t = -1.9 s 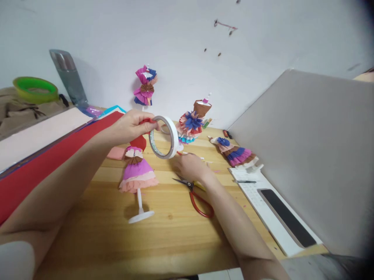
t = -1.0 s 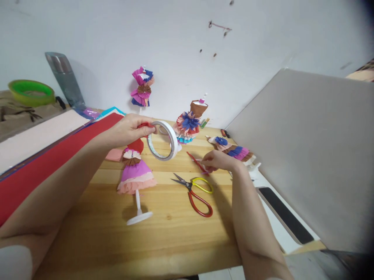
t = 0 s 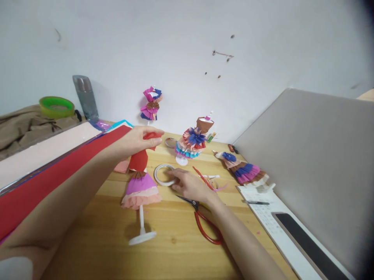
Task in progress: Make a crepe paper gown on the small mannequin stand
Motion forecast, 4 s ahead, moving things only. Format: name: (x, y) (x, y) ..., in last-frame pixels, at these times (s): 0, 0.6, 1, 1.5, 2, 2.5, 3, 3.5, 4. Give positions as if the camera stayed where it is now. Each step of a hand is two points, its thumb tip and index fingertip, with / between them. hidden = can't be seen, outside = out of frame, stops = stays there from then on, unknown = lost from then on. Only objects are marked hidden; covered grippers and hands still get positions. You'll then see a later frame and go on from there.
white tape roll: (165, 175) (167, 189) (172, 197) stops
red crepe paper piece: (139, 159) (156, 168) (152, 200) (154, 202) (155, 193) (148, 189) (147, 187) (158, 180) (162, 185)
peach crepe paper piece: hidden (166, 167) (164, 185) (169, 182) (180, 164) (178, 168) (183, 162) (178, 180) (179, 184)
left hand: (165, 141)/(164, 135) (163, 135)/(173, 152) (161, 165)/(165, 177) (161, 168)/(168, 170) (182, 168)/(172, 174) (174, 170)/(168, 172) (176, 168)/(169, 173) (176, 145)/(173, 157) (180, 153)/(183, 157)
right hand: (177, 185)/(166, 175) (171, 187)/(170, 177) (166, 185)/(162, 169) (168, 186)/(166, 167) (181, 155)/(182, 155) (186, 156)/(187, 147) (185, 154)/(187, 140) (175, 169)/(177, 164) (171, 173)/(175, 169)

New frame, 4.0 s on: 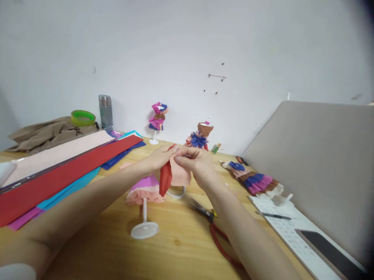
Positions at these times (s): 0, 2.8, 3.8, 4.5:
red crepe paper piece: (165, 177) (181, 182) (177, 185) (171, 187)
peach crepe paper piece: (181, 173) (184, 162) (182, 166) (180, 166)
left hand: (181, 147)/(185, 152) (188, 161)/(179, 168) (190, 165)/(180, 169) (188, 166)/(180, 171)
right hand: (173, 159)/(176, 157) (184, 149)/(185, 140) (183, 149)/(185, 146) (183, 152)/(187, 152)

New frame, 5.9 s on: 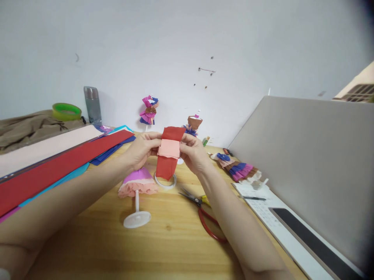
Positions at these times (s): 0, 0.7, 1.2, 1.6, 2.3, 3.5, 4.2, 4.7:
red crepe paper piece: (168, 162) (168, 164) (170, 166) (170, 168) (170, 158) (173, 146) (168, 150) (168, 151)
peach crepe paper piece: (169, 149) (170, 153) (171, 157) (171, 164) hidden hidden hidden hidden
left hand: (171, 144)/(175, 139) (165, 145)/(169, 140) (166, 147)/(170, 145) (178, 149)/(172, 155) (174, 147)/(172, 149) (169, 144)/(172, 139) (171, 144)/(166, 146) (173, 152)/(170, 151)
right hand: (173, 146)/(175, 143) (178, 148)/(179, 145) (184, 136)/(178, 147) (173, 145)/(175, 152) (168, 147)/(170, 150) (176, 144)/(175, 141) (175, 140)/(170, 142) (169, 148)/(172, 151)

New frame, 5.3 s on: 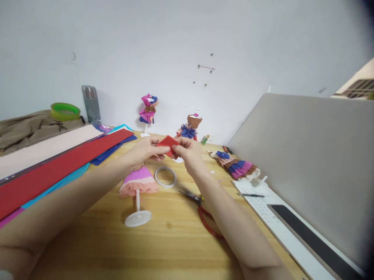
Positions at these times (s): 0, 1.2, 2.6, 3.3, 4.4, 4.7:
left hand: (171, 149)/(171, 148) (163, 144)/(165, 141) (170, 145)/(167, 150) (166, 141)/(162, 150) stops
right hand: (172, 147)/(172, 148) (169, 145)/(168, 145) (166, 144)/(169, 148) (166, 147)/(169, 153) (164, 147)/(166, 153) (163, 148)/(164, 154)

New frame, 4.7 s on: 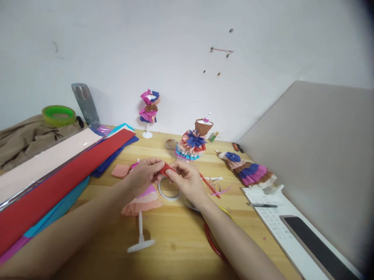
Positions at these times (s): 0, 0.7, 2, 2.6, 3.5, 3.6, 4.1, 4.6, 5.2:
red crepe paper piece: (165, 169) (176, 160) (164, 166) (161, 162) (164, 161) (164, 161) (162, 162) (166, 157) (165, 162)
left hand: (169, 163)/(164, 171) (158, 148)/(159, 152) (167, 166)/(160, 170) (158, 161)/(162, 159) (160, 160)/(154, 165) (161, 161)/(159, 164) (159, 161)/(159, 155) (155, 158)/(153, 159) (162, 167)/(165, 166)
right hand: (165, 170)/(168, 174) (178, 162)/(181, 165) (165, 168)/(169, 174) (168, 166)/(172, 173) (172, 161)/(174, 170) (170, 162)/(173, 171) (170, 162)/(176, 170) (176, 159)/(179, 165) (176, 158)/(181, 163)

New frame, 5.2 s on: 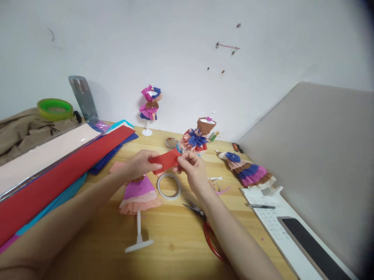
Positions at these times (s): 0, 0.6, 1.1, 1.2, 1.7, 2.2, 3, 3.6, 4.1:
red crepe paper piece: (165, 161) (157, 150) (154, 149) (153, 151) (157, 175) stops
peach crepe paper piece: hidden hidden (170, 158) (172, 157) (168, 162) (166, 167) (155, 177) (164, 176) (162, 177)
left hand: (162, 166)/(165, 165) (153, 152)/(149, 155) (150, 151)/(143, 157) (150, 152)/(144, 158) (166, 165)/(166, 161) unknown
right hand: (177, 157)/(182, 162) (161, 174)/(157, 169) (171, 161)/(172, 161) (174, 158)/(176, 157) (172, 156)/(173, 161) (167, 166)/(170, 172) (167, 177)/(169, 177) (174, 174)/(180, 178) (177, 177)/(179, 174)

